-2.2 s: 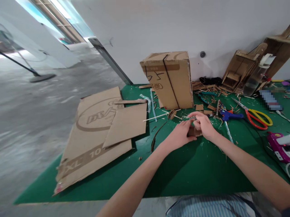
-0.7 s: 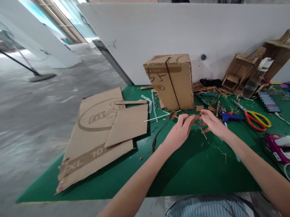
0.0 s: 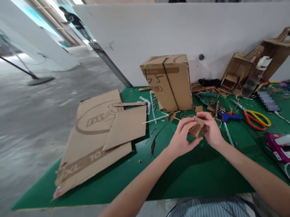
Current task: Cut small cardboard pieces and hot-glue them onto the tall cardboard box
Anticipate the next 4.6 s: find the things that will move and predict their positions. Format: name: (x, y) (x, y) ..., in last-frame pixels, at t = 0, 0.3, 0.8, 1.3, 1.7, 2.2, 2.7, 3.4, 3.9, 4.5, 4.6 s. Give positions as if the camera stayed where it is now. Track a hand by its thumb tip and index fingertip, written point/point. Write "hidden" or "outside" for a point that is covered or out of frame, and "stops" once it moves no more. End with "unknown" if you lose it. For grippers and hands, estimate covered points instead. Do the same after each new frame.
stack of small cardboard rectangles: (197, 127) (200, 126) (202, 127) (203, 127) (203, 128) (202, 129) (201, 129) (201, 130) (202, 131) (201, 137) (199, 136)
left hand: (200, 137)/(198, 123) (203, 134)/(199, 121) (202, 125)/(199, 121) (197, 119)/(203, 119) (202, 120)/(205, 121) (200, 118)/(202, 122) (201, 119)/(202, 122) (200, 119)/(201, 122) (201, 120)/(203, 123) (199, 126)/(200, 128) (199, 126)/(200, 130)
right hand: (203, 123)/(197, 116) (206, 116)/(200, 116) (204, 115)/(199, 118) (203, 115)/(201, 118) (202, 114)/(204, 122) (201, 115)/(200, 122) (199, 117)/(200, 123) (198, 117)/(198, 124) (199, 118)/(198, 125) (198, 124)/(199, 130) (197, 124)/(199, 131)

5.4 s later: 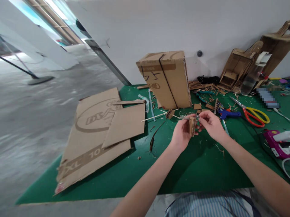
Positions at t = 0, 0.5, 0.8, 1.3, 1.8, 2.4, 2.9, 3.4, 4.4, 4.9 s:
stack of small cardboard rectangles: (193, 125) (189, 127) (190, 127) (189, 127) (194, 125) (203, 125) (204, 125) (203, 126) stops
left hand: (189, 119)/(194, 115) (192, 117)/(196, 117) (191, 117)/(196, 121) (194, 119)/(193, 115) (198, 122)/(201, 122) (206, 131)/(203, 117) (203, 130)/(202, 122) (199, 127)/(200, 123) (198, 128)/(198, 128) (199, 128)/(197, 119)
right hand: (199, 118)/(200, 117) (198, 122)/(197, 120) (199, 122)/(196, 120) (198, 120)/(200, 119) (198, 124)/(192, 113) (205, 126)/(197, 118) (202, 129)/(197, 122) (200, 129)/(201, 128) (199, 131)/(200, 129) (201, 131)/(194, 118)

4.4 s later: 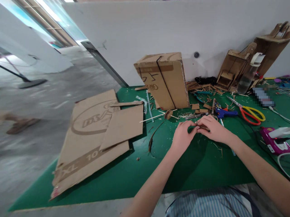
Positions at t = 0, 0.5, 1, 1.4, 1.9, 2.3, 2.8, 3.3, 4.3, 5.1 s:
stack of small cardboard rectangles: (203, 128) (201, 128) (202, 128) (202, 129) (200, 130) (202, 129) (200, 130) (201, 130) (203, 126) (207, 116)
left hand: (196, 127)/(196, 128) (197, 127)/(195, 119) (199, 127)/(200, 121) (200, 127)/(201, 119) (196, 126)/(199, 119) (201, 128)/(203, 120) (201, 130)/(201, 125) (194, 118)/(195, 122) (201, 125)/(203, 125) (190, 125)/(189, 122)
right hand: (197, 131)/(198, 129) (199, 131)/(191, 118) (200, 132)/(198, 125) (198, 138)/(196, 124) (194, 136)/(194, 124) (197, 134)/(201, 128) (197, 136)/(199, 127) (197, 137)/(194, 125) (196, 134)/(194, 116) (205, 120)/(206, 109)

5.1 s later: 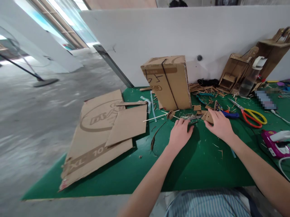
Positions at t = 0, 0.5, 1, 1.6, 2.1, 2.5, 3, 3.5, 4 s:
stack of small cardboard rectangles: (208, 118) (201, 130) (199, 131) (203, 132) stops
small square cardboard scrap: (197, 108) (197, 108) (197, 108) (197, 108) (197, 108) (196, 107) (194, 107) (193, 106) (191, 113)
left hand: (192, 126)/(191, 123) (186, 125)/(186, 122) (195, 115)/(196, 114) (188, 123)/(190, 124) (192, 112)/(195, 110) (196, 108)/(197, 106) (195, 104)/(194, 101) (191, 109)/(193, 99) (190, 114)/(193, 108)
right hand: (207, 121)/(207, 110) (201, 136)/(198, 127) (198, 137)/(196, 127) (211, 115)/(208, 114) (206, 112)/(205, 111) (204, 112)/(205, 111) (201, 111)/(203, 110) (206, 105)/(204, 102) (207, 107)/(209, 106)

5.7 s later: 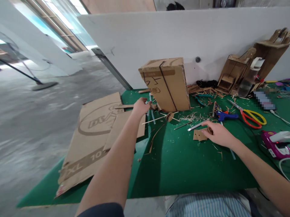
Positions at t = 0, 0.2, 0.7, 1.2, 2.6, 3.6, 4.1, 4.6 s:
stack of small cardboard rectangles: (201, 135) (201, 135) (202, 138) (207, 147) stops
tall cardboard box: (168, 84) (168, 84) (168, 84) (168, 84) (168, 84) (168, 84) (158, 77) (177, 80)
flat metal knife blade: (195, 127) (196, 126) (196, 130) (202, 139) (203, 143) (206, 145) (205, 144) (204, 144)
long metal nail: (181, 127) (181, 127) (181, 127) (181, 127) (189, 136) (186, 138) stops
right hand: (203, 132)/(201, 128) (206, 128)/(203, 126) (205, 129)/(205, 131) (208, 133)/(207, 135) (210, 141)/(212, 144) (208, 142)/(209, 143) (208, 140)/(210, 142) (208, 140)/(210, 142)

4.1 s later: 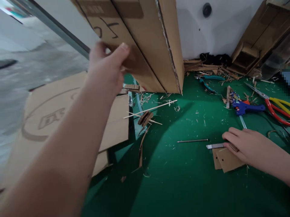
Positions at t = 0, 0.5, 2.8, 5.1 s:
tall cardboard box: (140, 39) (177, 38) (191, 68) (194, 65)
flat metal knife blade: (219, 145) (216, 145) (223, 141) (223, 141)
left hand: (127, 47)/(109, 37) (158, 27)/(153, 14) (178, 90)/(174, 83) (144, 124)/(153, 116)
right hand: (226, 144)/(227, 145) (226, 143)/(228, 145) (250, 113)/(249, 104) (249, 112)/(249, 109)

